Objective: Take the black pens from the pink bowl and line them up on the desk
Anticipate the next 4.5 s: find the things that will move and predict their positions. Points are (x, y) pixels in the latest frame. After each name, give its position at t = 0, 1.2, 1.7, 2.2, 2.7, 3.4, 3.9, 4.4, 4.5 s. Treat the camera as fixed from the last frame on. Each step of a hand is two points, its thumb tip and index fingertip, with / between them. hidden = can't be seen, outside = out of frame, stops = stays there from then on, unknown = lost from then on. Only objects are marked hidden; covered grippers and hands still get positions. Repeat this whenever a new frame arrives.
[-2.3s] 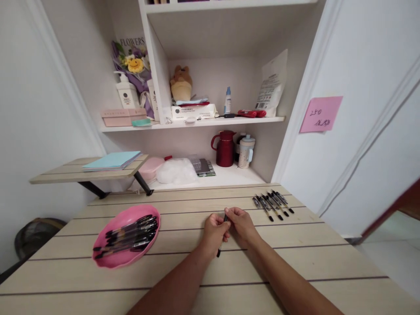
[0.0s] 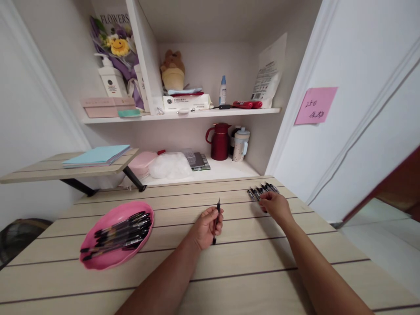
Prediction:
black pen: (217, 222) (219, 223) (222, 235) (246, 196) (243, 197) (228, 224) (223, 213) (248, 199) (249, 199)
left hand: (219, 212)/(221, 213) (222, 214)/(225, 215) (230, 226)/(232, 222) (214, 206)/(227, 213) (219, 209)/(225, 210) (229, 227)/(229, 223) (225, 217)/(222, 214) (228, 220)/(227, 218) (227, 220)/(227, 218)
right hand: (261, 202)/(259, 200) (254, 205)/(254, 204) (244, 226)/(235, 220) (257, 210)/(259, 213) (256, 209)/(256, 211) (248, 215)/(242, 212) (225, 231)/(227, 236) (256, 210)/(257, 215) (256, 209)/(258, 214)

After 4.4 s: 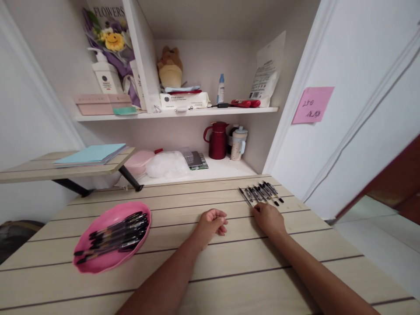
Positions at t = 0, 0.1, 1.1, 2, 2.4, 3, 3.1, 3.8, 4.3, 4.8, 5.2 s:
right hand: (254, 209)/(255, 214) (254, 208)/(256, 213) (256, 210)/(261, 216) (254, 208)/(258, 212) (259, 204)/(258, 203) (256, 202)/(256, 203) (256, 203)/(257, 204) (254, 200)/(257, 203) (253, 199)/(256, 202) (256, 207)/(260, 212) (250, 208)/(253, 210)

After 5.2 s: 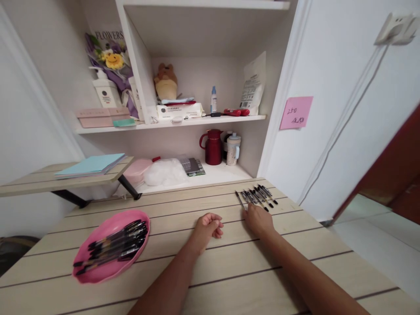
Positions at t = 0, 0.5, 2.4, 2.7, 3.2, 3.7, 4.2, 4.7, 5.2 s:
clear and black pen cap: hidden hidden hidden hidden (225, 236) (225, 237) (237, 229) (236, 223) (227, 220)
left hand: (221, 222)/(220, 221) (220, 222)/(220, 220) (228, 244)/(228, 244) (228, 243)/(228, 246) (226, 241)/(224, 245) (229, 244)/(230, 242) (231, 251)/(233, 250) (226, 249)/(232, 245) (224, 245)/(229, 241)
right hand: (246, 211)/(250, 213) (249, 216)/(254, 218) (223, 222)/(221, 230) (224, 222)/(222, 231) (225, 220)/(221, 226) (225, 219)/(222, 227) (238, 215)/(234, 217) (243, 213)/(240, 213) (230, 221)/(233, 218)

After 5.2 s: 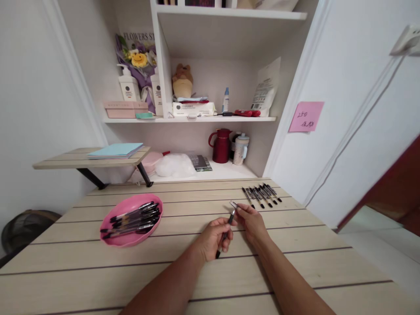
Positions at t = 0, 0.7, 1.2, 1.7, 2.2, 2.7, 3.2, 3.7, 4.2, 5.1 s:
clear and black pen cap: (234, 206) (234, 202) (234, 200) (239, 193) stops
right hand: (236, 209)/(238, 207) (239, 202)/(237, 202) (238, 204)/(240, 205) (241, 196)/(243, 197) (247, 197)/(249, 200) (242, 195)/(244, 196) (234, 203)/(234, 215) (237, 210)/(236, 218) (237, 215)/(238, 220) (241, 213)/(241, 217)

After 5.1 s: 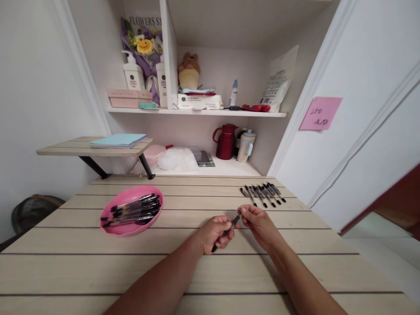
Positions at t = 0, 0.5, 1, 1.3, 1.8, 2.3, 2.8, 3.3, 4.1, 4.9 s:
right hand: (243, 210)/(242, 214) (256, 198)/(256, 203) (246, 191)/(246, 188) (247, 190)/(247, 188) (245, 192)/(248, 195) (256, 194)/(253, 195) (275, 210)/(270, 211) (266, 216)/(265, 217) (250, 198)/(250, 195) (250, 227)/(239, 219)

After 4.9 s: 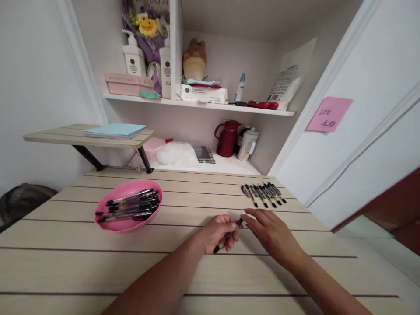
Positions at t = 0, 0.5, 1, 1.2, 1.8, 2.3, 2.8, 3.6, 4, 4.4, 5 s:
black pen: (229, 234) (228, 227) (231, 197) (242, 196) (245, 192) stops
left hand: (238, 225)/(241, 228) (232, 216)/(232, 216) (222, 207)/(221, 203) (224, 209)/(224, 203) (226, 211)/(227, 206) stops
right hand: (253, 227)/(242, 218) (241, 229)/(244, 236) (240, 214)/(238, 216) (250, 204)/(249, 205) (250, 202)/(252, 203) (264, 201)/(265, 203) (283, 198)/(286, 200) (283, 201)/(284, 204) (281, 204)/(282, 206) (288, 196)/(287, 198) (277, 187)/(272, 185)

